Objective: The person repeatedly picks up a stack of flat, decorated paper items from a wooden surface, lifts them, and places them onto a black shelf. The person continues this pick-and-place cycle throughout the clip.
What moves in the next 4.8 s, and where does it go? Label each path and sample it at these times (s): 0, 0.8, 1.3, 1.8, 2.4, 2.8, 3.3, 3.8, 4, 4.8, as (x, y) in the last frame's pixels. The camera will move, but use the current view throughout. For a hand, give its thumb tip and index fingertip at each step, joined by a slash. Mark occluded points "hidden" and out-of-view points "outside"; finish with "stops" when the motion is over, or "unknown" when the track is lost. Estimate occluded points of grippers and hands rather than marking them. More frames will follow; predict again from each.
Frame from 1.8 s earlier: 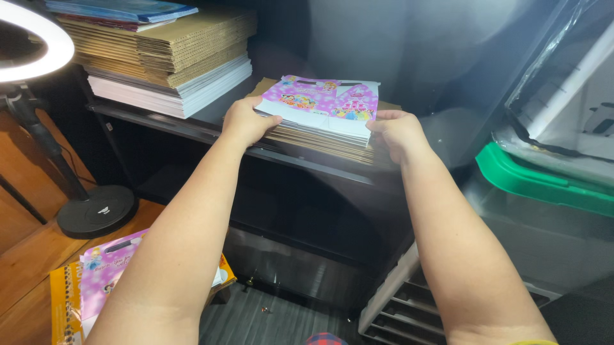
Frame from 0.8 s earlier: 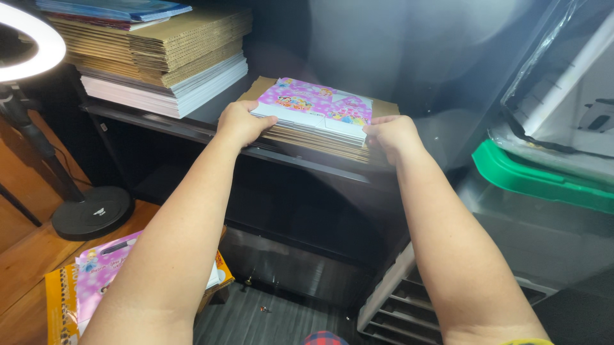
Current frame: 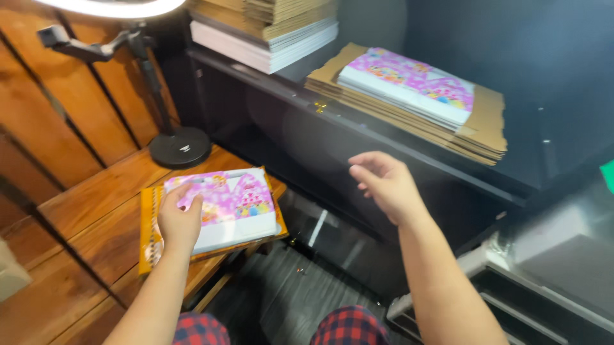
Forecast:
flat pink princess gift box: (223, 208) (199, 210) (196, 210) (196, 209) (198, 208) (200, 207) (204, 202) (205, 193) (205, 192) (272, 114)
left hand: (200, 198)/(190, 185) (170, 229)/(154, 219) (174, 233)/(160, 221) (174, 229)/(161, 218) (172, 230)/(159, 217) (174, 223)/(159, 209) (174, 224)/(157, 206) (174, 219)/(155, 200) (171, 218)/(154, 200) (208, 147)/(187, 114)
right hand: (353, 169)/(355, 161) (261, 215)/(271, 201) (262, 215)/(271, 202) (262, 216)/(271, 201) (262, 216)/(271, 201) (262, 216)/(271, 201) (262, 215)/(271, 202) (268, 205)/(273, 190) (267, 204)/(272, 188) (366, 148)/(375, 118)

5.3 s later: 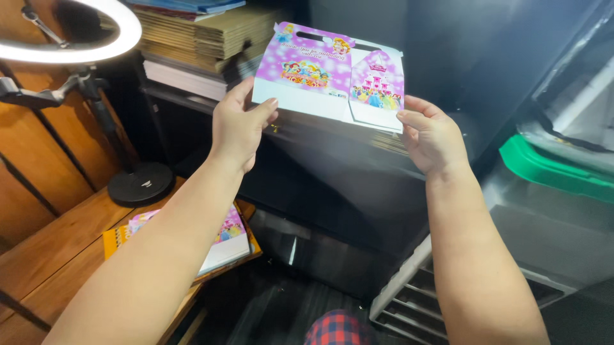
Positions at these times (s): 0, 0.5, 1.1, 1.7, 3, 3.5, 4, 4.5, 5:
flat pink princess gift box: (332, 79) (355, 71) (352, 85) (349, 97) stops
flat pink princess gift box: (221, 238) (221, 238) (221, 238) (221, 238) (221, 238) (221, 238) (180, 241) stops
left hand: (278, 98)/(255, 78) (311, 81)/(291, 63) (311, 89)/(296, 73) (305, 98)/(292, 89) (273, 126)/(258, 110) (136, 254)/(117, 244) (136, 274)/(125, 266) (147, 275)/(124, 265) (145, 272)/(121, 263)
right hand: (390, 115)/(400, 94) (406, 102)/(418, 91) (394, 108)/(404, 101) (394, 117)/(403, 113) (441, 100)/(446, 93) (305, 187)/(307, 180) (236, 241)/(241, 229) (233, 240)/(241, 225) (226, 240)/(239, 226)

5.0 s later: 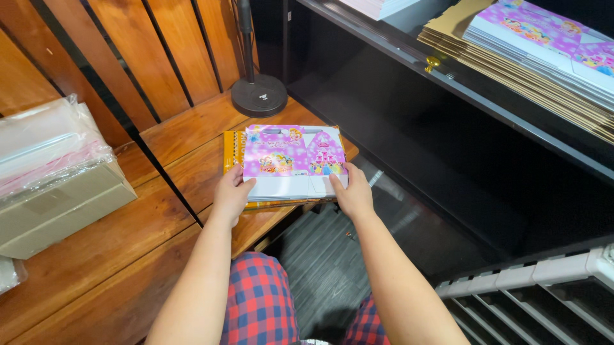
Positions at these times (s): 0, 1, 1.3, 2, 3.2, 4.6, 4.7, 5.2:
flat pink princess gift box: (295, 161) (296, 160) (298, 155) (305, 138) outside (572, 33) (570, 35) (562, 39)
left hand: (256, 180)/(238, 165) (255, 174)/(239, 158) (255, 176)/(241, 156) (251, 165)/(236, 142) (498, 16)/outside (513, 44)/(485, 10) (510, 46)/(482, 13) (509, 47)/(482, 16)
right hand: (331, 175)/(344, 164) (334, 179)/(345, 164) (344, 174)/(347, 166) (360, 158)/(361, 148) outside outside outside outside

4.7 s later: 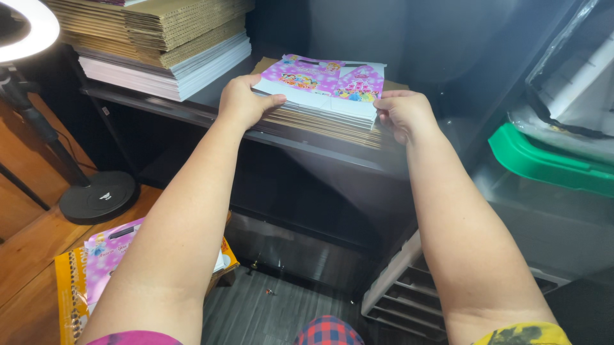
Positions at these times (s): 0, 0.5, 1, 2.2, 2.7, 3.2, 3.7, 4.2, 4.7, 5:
flat pink princess gift box: (113, 257) (113, 257) (113, 257) (113, 257) (14, 312) outside outside outside outside outside
left hand: (285, 101)/(258, 80) (285, 102)/(259, 82) (280, 94)/(257, 81) (83, 295)/(74, 292) (101, 297)/(80, 290) (100, 299)/(84, 291) (98, 299)/(84, 291) (91, 295)/(78, 285) (109, 285)/(86, 273) (106, 287)/(81, 270)
right hand: (372, 106)/(378, 99) (375, 112)/(380, 106) (376, 109)/(382, 102) (219, 243)/(221, 233) (209, 252)/(218, 235) (205, 253)/(216, 236) (202, 254)/(215, 237) (204, 257)/(215, 238) (209, 254)/(218, 235) (216, 248)/(220, 234)

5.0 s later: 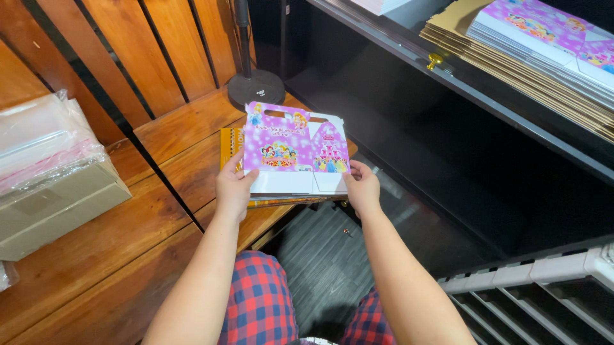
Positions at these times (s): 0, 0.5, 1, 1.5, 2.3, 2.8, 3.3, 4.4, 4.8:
flat pink princess gift box: (296, 151) (295, 145) (294, 143) (335, 119) (590, 1) outside (581, 13) (552, 36) (548, 38)
left hand: (258, 170)/(243, 149) (252, 168)/(238, 145) (249, 167)/(234, 143) (269, 148)/(251, 119) (508, 38)/outside (537, 18)/outside (525, 24)/outside (510, 39)/(482, 15) (511, 29)/(477, 2)
right hand: (344, 175)/(349, 163) (346, 172)/(350, 158) (347, 171)/(351, 159) (407, 167)/(413, 150) outside outside outside outside outside

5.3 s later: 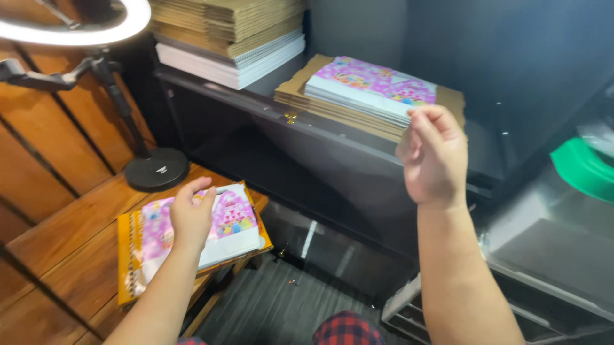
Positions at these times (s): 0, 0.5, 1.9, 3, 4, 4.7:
flat pink princess gift box: (209, 230) (209, 230) (204, 226) (203, 227) (198, 215) (194, 207)
left hand: (212, 190)/(208, 181) (136, 256)/(129, 250) (155, 256)/(141, 246) (150, 254)/(139, 242) (151, 249)/(132, 232) (145, 242)/(126, 226)
right hand: (415, 114)/(413, 110) (266, 215)/(268, 206) (248, 232)/(257, 216) (248, 231)/(253, 215) (251, 224)/(257, 209) (248, 212)/(249, 200)

